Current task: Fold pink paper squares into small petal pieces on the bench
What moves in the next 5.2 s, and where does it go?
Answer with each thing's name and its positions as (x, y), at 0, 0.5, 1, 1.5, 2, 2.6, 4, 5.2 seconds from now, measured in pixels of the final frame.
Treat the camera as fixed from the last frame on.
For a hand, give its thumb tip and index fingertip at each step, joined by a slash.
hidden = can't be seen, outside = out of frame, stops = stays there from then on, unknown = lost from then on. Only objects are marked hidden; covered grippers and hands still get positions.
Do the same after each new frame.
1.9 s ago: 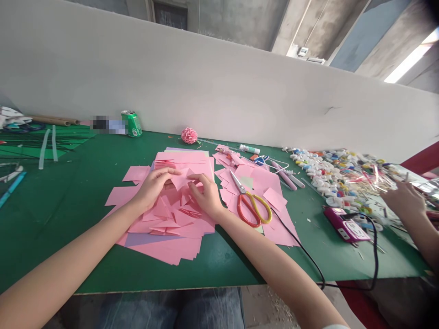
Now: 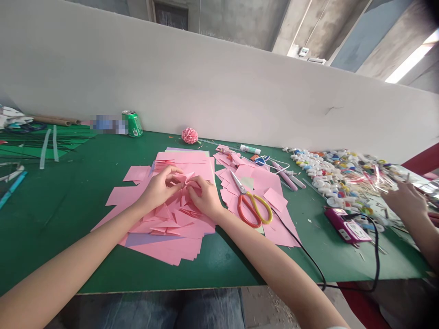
left hand: (186, 184)/(182, 175) (187, 185)/(185, 180) (188, 185)/(186, 180) stops
right hand: (191, 187)/(187, 184) (192, 188)/(188, 179) (191, 186)/(187, 179) (190, 185)/(188, 179) (192, 184)/(190, 178) (189, 182)/(193, 176) (193, 181)/(196, 182) (191, 184)/(194, 185)

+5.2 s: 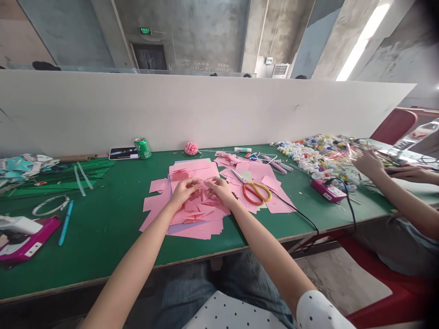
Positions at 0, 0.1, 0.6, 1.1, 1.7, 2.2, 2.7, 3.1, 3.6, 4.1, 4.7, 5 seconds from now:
left hand: (203, 185)/(203, 181) (203, 185)/(203, 181) (203, 186)/(202, 182) (202, 185)/(202, 182) (201, 184)/(201, 182) (202, 183)/(201, 183) (202, 183)/(200, 188) (202, 184)/(201, 189) (203, 184)/(201, 190) (205, 185)/(203, 192) (207, 187)/(204, 194) (208, 189)/(204, 195)

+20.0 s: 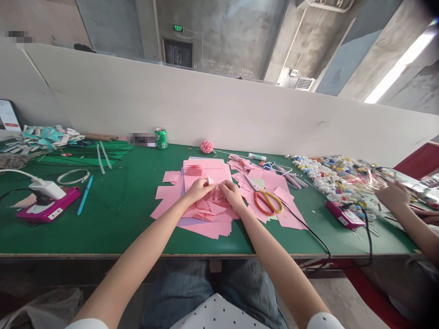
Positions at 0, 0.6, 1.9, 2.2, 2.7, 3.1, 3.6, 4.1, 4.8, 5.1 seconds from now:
left hand: (217, 185)/(213, 190) (217, 184)/(213, 188) (214, 192)/(208, 194) (217, 189)/(212, 192) (216, 185)/(213, 186) (214, 182)/(212, 184) (215, 181)/(216, 179) stops

